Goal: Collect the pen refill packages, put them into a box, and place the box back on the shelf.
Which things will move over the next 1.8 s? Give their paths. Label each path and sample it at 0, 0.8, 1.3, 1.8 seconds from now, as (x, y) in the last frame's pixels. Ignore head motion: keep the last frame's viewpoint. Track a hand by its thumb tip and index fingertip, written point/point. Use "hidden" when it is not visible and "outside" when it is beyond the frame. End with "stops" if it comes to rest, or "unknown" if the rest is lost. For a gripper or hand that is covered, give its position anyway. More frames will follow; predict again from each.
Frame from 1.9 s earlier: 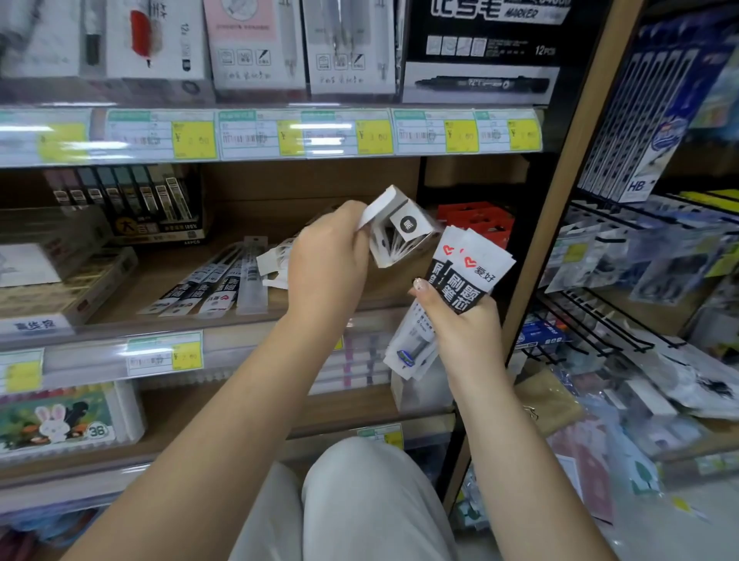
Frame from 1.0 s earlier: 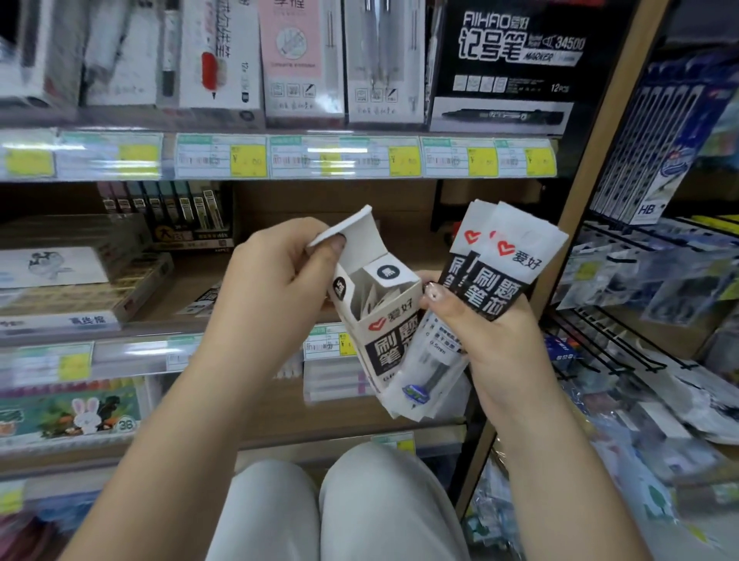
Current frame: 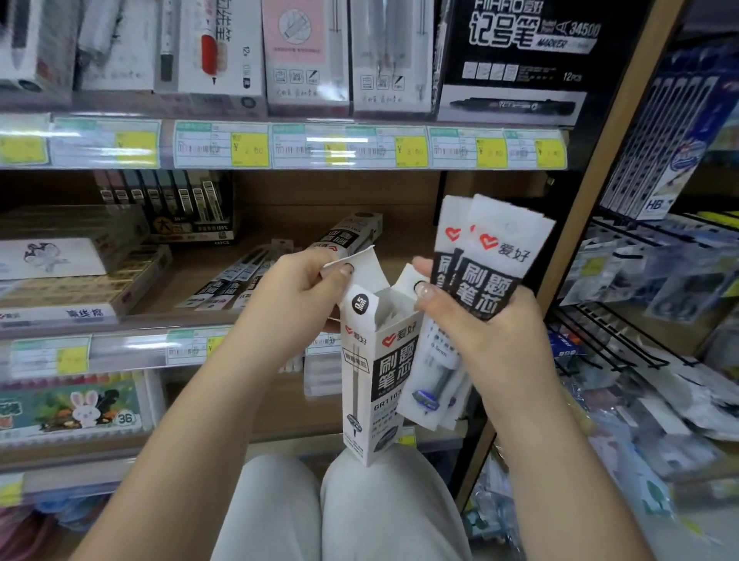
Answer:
white pen refill box: (379, 370) (368, 381) (380, 379) (388, 379)
bunch of pen refill packages: (468, 310) (462, 256) (502, 240) (525, 193)
left hand: (343, 262)/(351, 289) (355, 263)/(356, 288) (346, 267)/(364, 292) (361, 275)/(380, 293)
right hand: (413, 284)/(415, 275) (402, 246)/(391, 246) (519, 185)/(501, 196) (524, 157)/(489, 161)

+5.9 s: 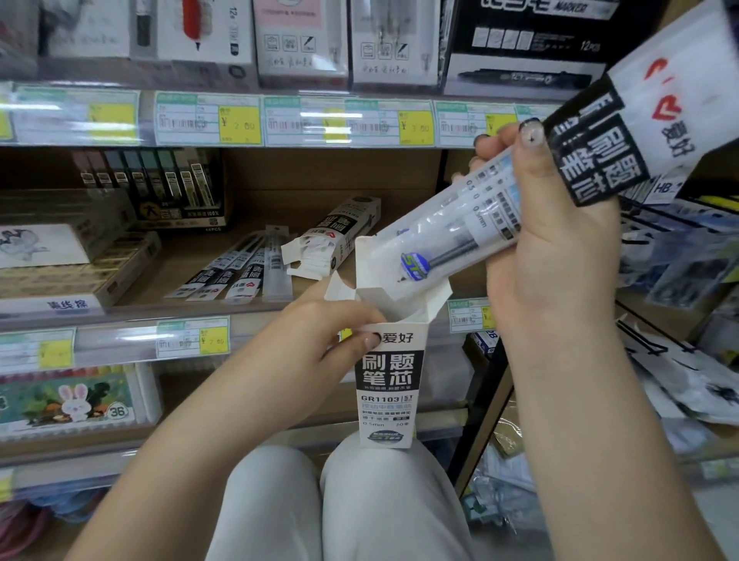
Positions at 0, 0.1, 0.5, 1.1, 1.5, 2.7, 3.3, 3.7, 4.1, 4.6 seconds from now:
white pen refill box: (389, 372) (388, 373) (392, 376) (391, 373) (392, 371) (443, 200) (396, 241) (387, 243) stops
bunch of pen refill packages: hidden (532, 174) (490, 168) (391, 258) (393, 301) (419, 220) hidden hidden hidden hidden
bunch of pen refill packages: (237, 268) (237, 268) (237, 268) (237, 268) (237, 268) (237, 268) (268, 252) (263, 252) (247, 248) (241, 258)
left hand: (378, 334)/(403, 327) (377, 333)/(399, 333) (383, 328)/(402, 343) (377, 324)/(379, 343) (382, 318)/(387, 332) (398, 258)/(402, 243) (294, 261)/(254, 242) (276, 270)/(248, 263) (237, 271)/(229, 271) (217, 276)/(211, 274)

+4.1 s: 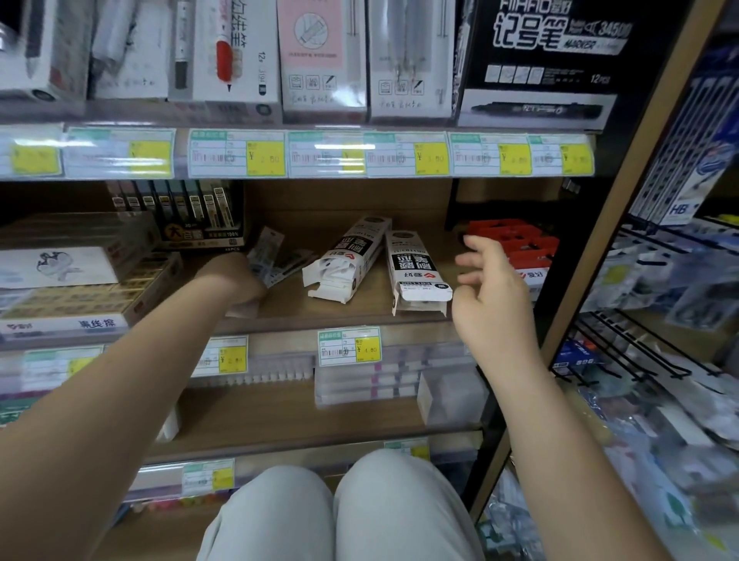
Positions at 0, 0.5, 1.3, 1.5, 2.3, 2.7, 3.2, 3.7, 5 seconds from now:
bunch of pen refill packages: (266, 268) (260, 278) (269, 276) (265, 273) (326, 323) (342, 348) (372, 337) (400, 325) (395, 371)
left hand: (255, 290)/(247, 290) (236, 295)/(230, 293) (284, 288)/(248, 293) (270, 290)/(250, 282) (265, 292)/(275, 287) (315, 308)/(316, 313) (295, 309)/(294, 272) (385, 392)/(386, 372) (425, 444)/(406, 402)
right hand: (466, 286)/(464, 232) (456, 285)/(450, 237) (454, 277)/(447, 233) (453, 278)/(449, 234) (360, 307)/(384, 235) (340, 385)/(336, 304) (354, 373)/(360, 349) (368, 338)/(354, 325) (376, 392)/(361, 383)

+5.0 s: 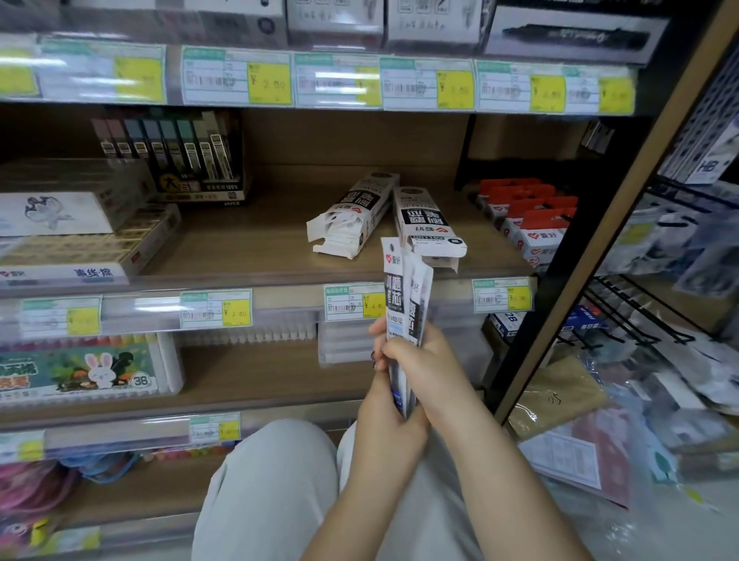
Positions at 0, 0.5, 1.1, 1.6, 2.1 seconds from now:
white pen refill box: (425, 226) (425, 226) (425, 226) (428, 222) (456, 190)
bunch of pen refill packages: (405, 324) (420, 327) (489, 295) (565, 258) (563, 245)
left hand: (432, 399)/(412, 359) (439, 392)/(415, 378) (423, 343)/(414, 318) (389, 238)/(392, 246) (388, 158)/(372, 209)
right hand: (384, 347)/(368, 337) (387, 320)/(384, 315) (440, 301)/(438, 294) (503, 262)/(494, 255) (494, 255)/(489, 242)

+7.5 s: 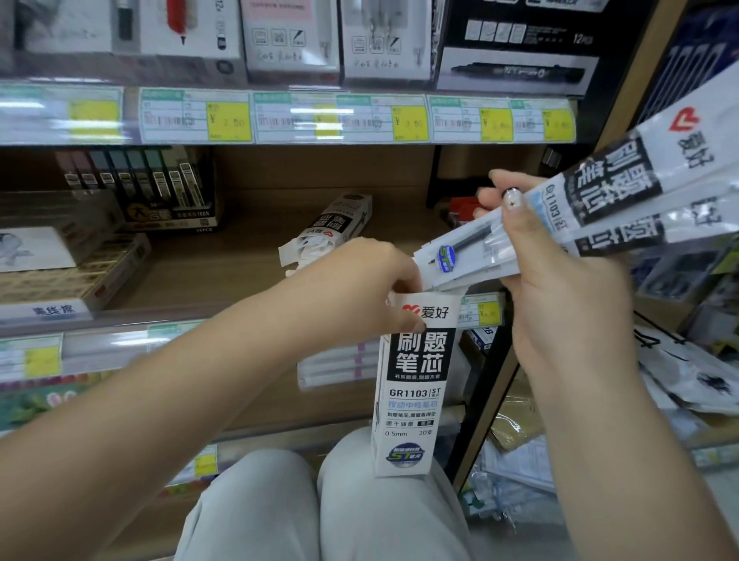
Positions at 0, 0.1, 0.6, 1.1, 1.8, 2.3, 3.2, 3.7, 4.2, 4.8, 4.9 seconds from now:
white pen refill box: (413, 382) (414, 381) (416, 383) (423, 388) (424, 389) (425, 391) (426, 392) (422, 393) (420, 383) (410, 386) (408, 386)
bunch of pen refill packages: (577, 214) (580, 201) (576, 179) (590, 197) (496, 202) (475, 245) (445, 287) hidden hidden hidden hidden
left hand: (429, 319)/(423, 303) (427, 320)/(425, 308) (419, 326)/(427, 315) (427, 337)/(443, 322) (429, 335)/(439, 316) (430, 336)/(440, 316) (434, 340)/(443, 319) (433, 338)/(443, 314) (422, 332)/(428, 314) (356, 267)/(389, 259) (362, 272)/(391, 258)
right hand: (505, 192)/(493, 173) (507, 188)/(497, 173) (502, 187)/(480, 179) (533, 232)/(490, 231) (442, 254)/(444, 229) (447, 232)/(446, 206) (429, 296)/(440, 304) (425, 301)/(433, 302) (455, 227)/(440, 259) (416, 269)/(411, 248) (411, 268)/(407, 240)

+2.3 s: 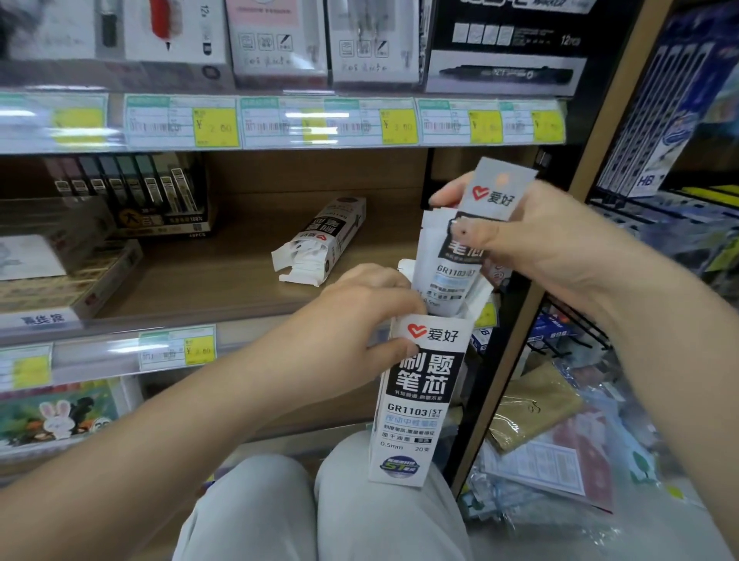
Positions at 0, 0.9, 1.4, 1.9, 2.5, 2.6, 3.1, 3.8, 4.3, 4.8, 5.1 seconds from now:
white pen refill box: (418, 396) (419, 397) (416, 397) (413, 387) (403, 390) (401, 390) (399, 388) (396, 387) (403, 388) (398, 390) (392, 390)
bunch of pen refill packages: (464, 249) (437, 291) hidden hidden hidden hidden hidden hidden hidden hidden hidden
left hand: (422, 340)/(433, 320) (427, 343)/(435, 322) (426, 341)/(436, 317) (414, 336)/(421, 317) (347, 272)/(380, 263) (354, 276)/(382, 262) (378, 290)/(387, 250) (360, 287)/(385, 285) (374, 294)/(392, 283) (371, 288)/(385, 283) (369, 300)/(383, 292)
right hand: (436, 235)/(435, 209) (422, 300)/(432, 308) (418, 304)/(425, 305) (447, 229)/(432, 262) (408, 272)/(402, 252) (403, 271)/(397, 244) (393, 254)/(412, 211) (404, 278)/(384, 272) (413, 289)/(391, 280) (397, 290)/(381, 270) (386, 296)/(372, 276)

